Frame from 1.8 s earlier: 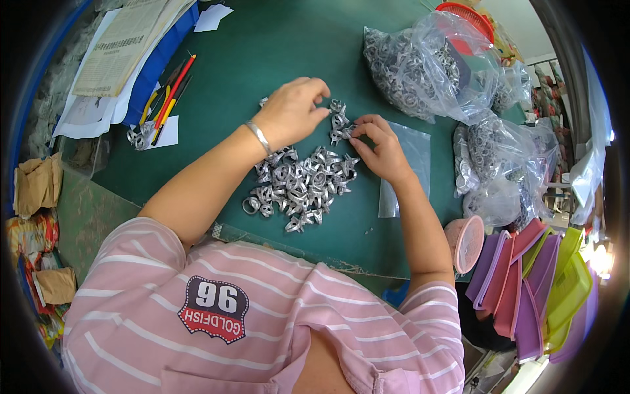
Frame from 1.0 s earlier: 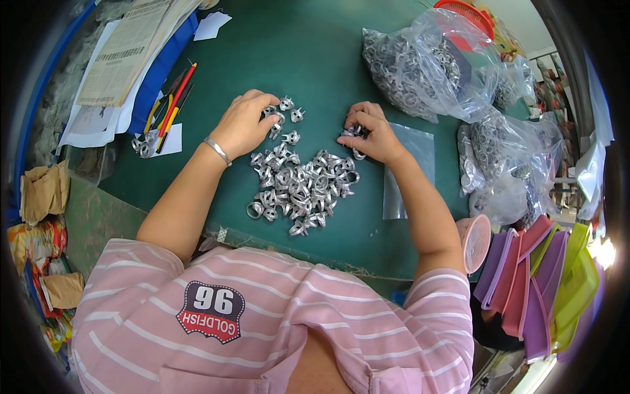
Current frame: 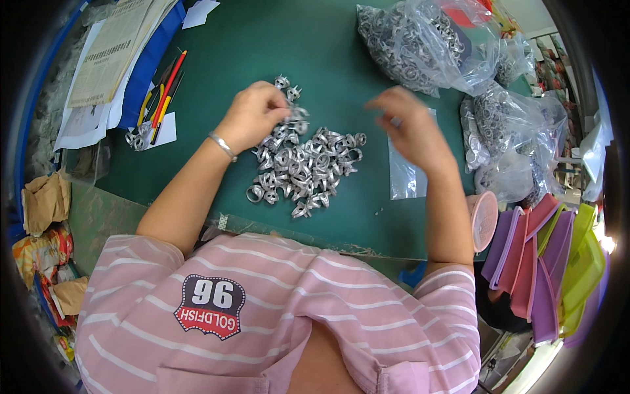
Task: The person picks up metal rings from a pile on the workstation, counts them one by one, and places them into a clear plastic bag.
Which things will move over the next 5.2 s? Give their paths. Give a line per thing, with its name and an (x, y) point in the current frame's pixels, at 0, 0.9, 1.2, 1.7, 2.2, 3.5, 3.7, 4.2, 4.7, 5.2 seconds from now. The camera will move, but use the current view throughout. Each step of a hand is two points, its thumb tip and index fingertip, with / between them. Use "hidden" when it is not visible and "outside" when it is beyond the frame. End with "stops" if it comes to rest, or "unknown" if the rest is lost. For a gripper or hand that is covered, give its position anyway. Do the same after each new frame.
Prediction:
pile of silver metal rings: (305, 168) (305, 168) (305, 168) (305, 168) (317, 156) (316, 134) stops
handful of silver metal rings: hidden hidden hidden hidden hidden (306, 168) (294, 155) (328, 122) hidden hidden
left hand: (284, 112)/(278, 109) (271, 74)/(272, 59) (279, 91)/(274, 88) (283, 108)/(277, 104) (307, 184)/(323, 149) (327, 139)/(328, 154) (314, 126)/(316, 136) (339, 133)/(344, 108) (419, 50)/(427, 31) (332, 162)/(339, 154)
right hand: (384, 124)/(374, 109) (468, 18)/(477, 10) (311, 101)/(324, 74) (443, 10)/(449, 1) (330, 179)/(338, 141) (352, 179)/(360, 167) (348, 168)/(359, 157) (351, 179)/(364, 171) (413, 97)/(419, 89) (374, 167)/(373, 149)

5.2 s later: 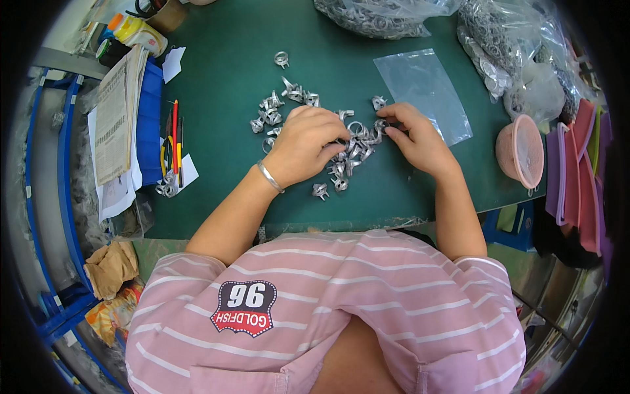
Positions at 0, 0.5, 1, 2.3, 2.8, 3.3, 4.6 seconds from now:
left hand: (341, 144)/(344, 134) (309, 132)/(311, 124) (298, 137)/(300, 131) (302, 138)/(303, 131) (300, 140)/(300, 134) stops
right hand: (389, 133)/(381, 115) (387, 142)/(386, 121) (376, 134)/(369, 120) (368, 159)/(362, 146) (362, 157)/(353, 143) (368, 170)/(354, 149) (369, 171)/(367, 152)

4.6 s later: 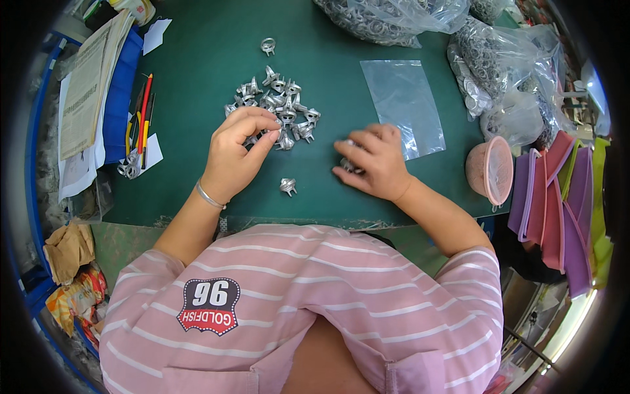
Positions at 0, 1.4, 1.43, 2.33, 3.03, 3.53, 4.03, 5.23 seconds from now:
pile of silver metal rings: (281, 106) (293, 110) (294, 109) (256, 104) stops
left hand: (273, 133)/(276, 127) (289, 122)/(291, 111) (286, 117)/(289, 106) (305, 127)/(315, 131) (283, 121)/(294, 125) outside (273, 25)/(274, 13) (244, 103)/(248, 98)
right hand: (341, 171)/(342, 151) (369, 133)/(367, 110) (376, 131)/(375, 109) (342, 162)/(346, 151) (319, 149)/(324, 121) outside (333, 120)/(324, 104) (282, 173)/(282, 141)

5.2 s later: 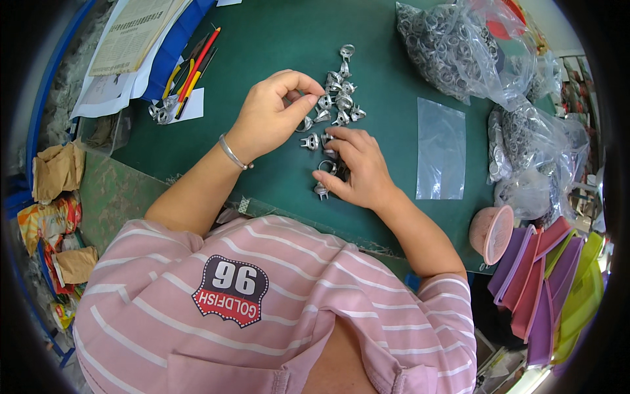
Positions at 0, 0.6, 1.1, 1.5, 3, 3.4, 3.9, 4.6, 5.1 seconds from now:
pile of silver metal rings: (337, 100) (337, 100) (337, 100) (337, 100) (337, 100) (337, 100) (339, 94) (337, 83) (413, 97)
silver metal ring: hidden (299, 126) (283, 121) (234, 126) (155, 127) stops
left hand: (312, 97)/(316, 94) (301, 129)/(302, 118) (280, 116)/(282, 111) (229, 124)/(230, 117) (305, 115)/(309, 112) (301, 117)/(307, 113) (316, 120)/(318, 113) (306, 100)/(310, 91) (260, 111)/(261, 107)
right hand: (319, 175)/(329, 145) (315, 163)/(318, 148) (336, 204)/(338, 191) (490, 35)/(507, 35) (366, 120)/(369, 109) (445, 60)/(448, 43) (321, 134)/(330, 101) (320, 99)/(330, 77) (375, 106)/(388, 89)

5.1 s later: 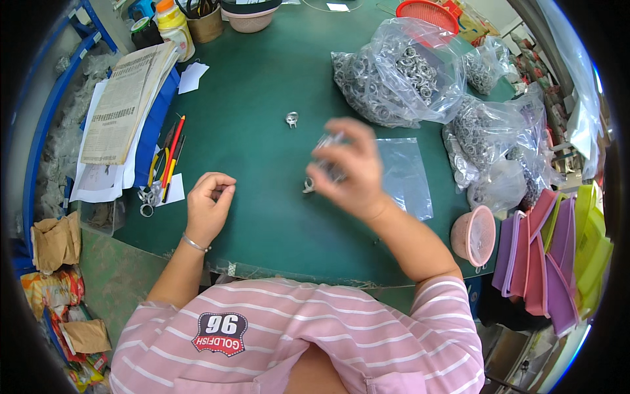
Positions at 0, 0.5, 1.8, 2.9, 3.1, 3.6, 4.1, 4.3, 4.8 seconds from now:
red pencil: (172, 149) (172, 149) (218, 128) (219, 130) (210, 107) (275, 119) (353, 232) stops
small white paper slip: (173, 189) (173, 189) (167, 181) (233, 203) (242, 209) (264, 226) (305, 213) stops
left hand: (230, 187)/(231, 183) (207, 201)/(207, 196) (187, 202)/(186, 196) (238, 218)/(242, 205) (248, 229)/(251, 215) (258, 270)/(260, 237) (283, 258)/(299, 228) stops
right hand: (319, 165)/(324, 149) (310, 199)/(306, 185) (224, 128)/(221, 127) (237, 139)/(237, 133) (219, 124)/(224, 119) (273, 108)/(270, 122) (333, 213)/(336, 216) (327, 215)/(333, 223) (323, 216)/(331, 225)

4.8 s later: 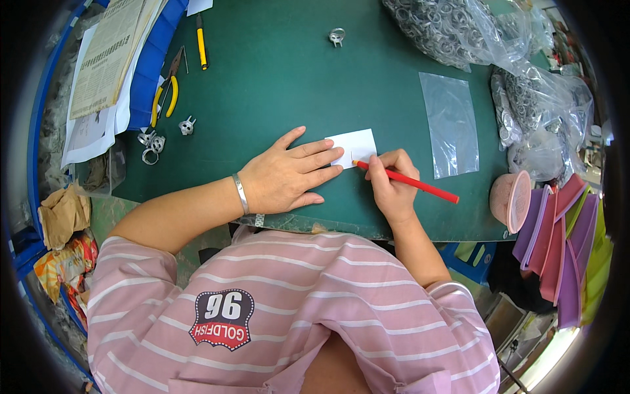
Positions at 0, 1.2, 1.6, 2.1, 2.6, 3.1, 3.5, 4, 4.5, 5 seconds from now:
red pencil: (406, 180) (407, 173) (416, 171) (409, 172) (405, 179) (312, 114) (182, 24) (222, 52) (222, 52) (315, 88)
silver metal ring: (151, 156) (151, 156) (151, 156) (151, 156) (151, 156) (151, 156) (152, 154) (155, 152) (157, 151) (156, 142)
left hand: (318, 200)/(338, 171) (318, 200)/(337, 171) (319, 200)/(340, 170) (319, 199)/(340, 171) (318, 199)/(341, 171) (317, 133)/(327, 125) (189, 56)/(175, 39) (172, 94)/(168, 78) (176, 146)/(146, 127) (165, 134)/(152, 132)
right hand: (370, 154)/(379, 166) (367, 148)/(379, 162) (377, 148)/(385, 162) (369, 145)/(378, 159) (363, 149)/(375, 163) (315, 106)/(307, 67) (323, 41)/(326, 25) outside (194, 142)/(189, 130) (324, 95)/(314, 86)

